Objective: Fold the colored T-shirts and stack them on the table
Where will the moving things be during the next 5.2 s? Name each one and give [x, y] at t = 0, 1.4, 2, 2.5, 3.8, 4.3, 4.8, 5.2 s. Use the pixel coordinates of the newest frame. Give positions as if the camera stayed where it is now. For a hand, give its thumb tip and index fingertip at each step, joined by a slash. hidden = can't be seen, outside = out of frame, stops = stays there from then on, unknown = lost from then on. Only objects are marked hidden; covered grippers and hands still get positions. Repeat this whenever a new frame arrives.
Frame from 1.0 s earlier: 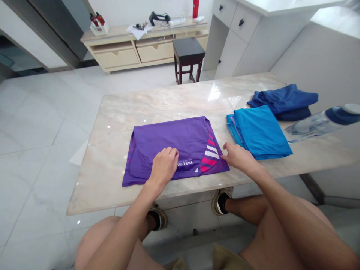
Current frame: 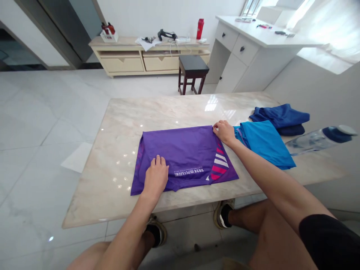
purple T-shirt: [181, 158] [181, 158] [183, 157] [200, 168] [181, 170] [176, 170] [171, 169] [169, 169]
left hand: [165, 166]/[163, 158] [168, 169]/[170, 164] [230, 168]/[217, 161] [241, 178]/[238, 182] [159, 180]/[162, 185] [146, 178]/[148, 184] [138, 172]/[138, 175] [134, 171]/[134, 171]
right hand: [214, 128]/[212, 129] [223, 140]/[224, 138] [215, 155]/[219, 158] [227, 142]/[230, 147] [167, 136]/[171, 137] [167, 133]/[169, 134] [181, 145]/[188, 145] [186, 148]/[189, 146]

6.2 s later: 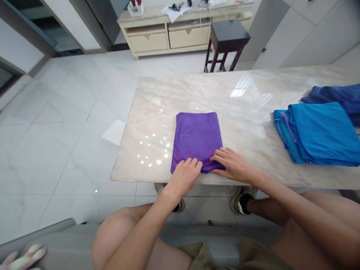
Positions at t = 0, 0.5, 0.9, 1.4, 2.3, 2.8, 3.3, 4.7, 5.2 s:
left hand: [196, 171]/[199, 170] [201, 166]/[202, 164] [198, 163]/[202, 163] [200, 164]/[202, 164] [207, 165]/[205, 165] [202, 164]/[205, 166] [205, 165]/[206, 164] [202, 168]/[204, 170] [200, 166]/[204, 168]
right hand: [211, 169]/[210, 164] [208, 164]/[208, 166] [211, 172]/[213, 173] [207, 173]/[209, 171] [210, 168]/[213, 168] [212, 166]/[213, 167] [212, 164]/[210, 166] [213, 167]/[210, 168] [213, 165]/[214, 168]

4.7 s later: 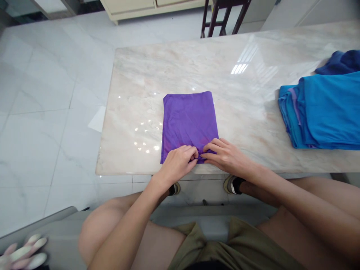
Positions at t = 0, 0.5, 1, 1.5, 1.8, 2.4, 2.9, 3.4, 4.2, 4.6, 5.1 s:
purple T-shirt: [190, 126] [190, 126] [191, 130] [191, 130] [188, 129] [186, 132] [192, 128] [218, 106] [217, 144] [215, 142] [214, 140]
left hand: [193, 159]/[195, 160] [190, 156]/[195, 158] [170, 130]/[167, 128] [188, 133]/[188, 131] [198, 162]/[194, 162] [170, 117]/[165, 122] [177, 116]/[173, 120] [183, 107]/[173, 114] [184, 138]/[175, 143] [211, 164]/[206, 164] [220, 172]/[218, 158]
right hand: [204, 158]/[201, 158] [204, 156]/[205, 159] [205, 166]/[202, 164] [206, 177]/[199, 171] [212, 160]/[213, 164] [205, 125]/[209, 128] [213, 115]/[212, 119] [263, 90]/[259, 94] [238, 107]/[236, 103] [240, 130]/[250, 140] [237, 143]/[248, 148]

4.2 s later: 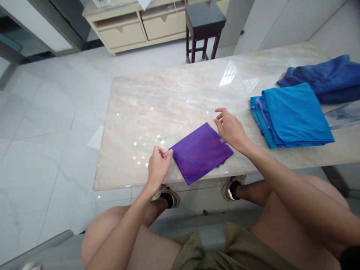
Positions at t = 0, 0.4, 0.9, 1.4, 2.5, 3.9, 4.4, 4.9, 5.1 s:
purple T-shirt: [201, 152] [201, 150] [200, 149] [200, 148] [187, 145] [193, 143] [194, 142] stops
left hand: [171, 149]/[164, 154] [197, 171]/[193, 171] [208, 178]/[204, 164] [201, 140]/[197, 142] [158, 141]/[155, 142] [162, 139]/[160, 139] [164, 136]/[164, 138] [171, 135]/[166, 138] [172, 135]/[166, 136]
right hand: [214, 119]/[213, 115] [221, 138]/[231, 145] [220, 149]/[230, 153] [208, 126]/[208, 134] [209, 131]/[212, 134] [203, 141]/[206, 142] [224, 157]/[223, 155] [231, 154]/[231, 156] [230, 155]/[235, 155]

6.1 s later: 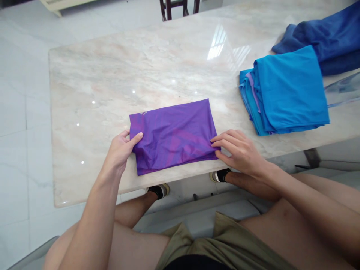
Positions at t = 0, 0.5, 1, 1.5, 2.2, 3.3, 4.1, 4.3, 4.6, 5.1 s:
purple T-shirt: [175, 137] [178, 142] [181, 142] [180, 143] [183, 144] [180, 139] [159, 144] [159, 144] [154, 147] [154, 152]
left hand: [147, 133]/[140, 130] [147, 138]/[141, 137] [167, 179]/[166, 171] [157, 165]/[161, 160] [160, 160]/[158, 147] [118, 168]/[127, 163] [133, 158]/[130, 156] [138, 153]/[135, 154] [136, 152]/[135, 157] [132, 167]/[133, 164]
right hand: [216, 148]/[211, 150] [220, 158]/[214, 160] [221, 164]/[221, 166] [210, 153]/[201, 152] [227, 145]/[219, 144] [204, 134]/[206, 129] [170, 122]/[169, 119] [173, 130]/[170, 126] [150, 175]/[147, 165] [155, 179]/[150, 174]

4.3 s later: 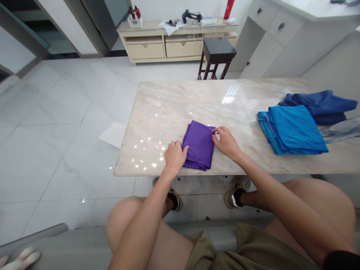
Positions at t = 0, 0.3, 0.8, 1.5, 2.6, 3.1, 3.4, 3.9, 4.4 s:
purple T-shirt: [198, 146] [199, 144] [197, 149] [195, 151] [193, 158] [201, 155] [206, 157] [206, 157] [196, 143]
left hand: [186, 147]/[182, 148] [185, 145]/[184, 148] [178, 156]/[178, 155] [185, 160]/[181, 160] [175, 163]/[174, 160] [193, 170]/[189, 168] [205, 191]/[200, 180] [210, 158]/[205, 147] [199, 144]/[190, 134]
right hand: [213, 136]/[210, 134] [196, 161]/[194, 154] [197, 168]/[193, 163] [203, 145]/[201, 146] [189, 157]/[185, 147] [221, 168]/[212, 154] [214, 180]/[206, 167] [222, 166]/[213, 163] [215, 155]/[207, 154]

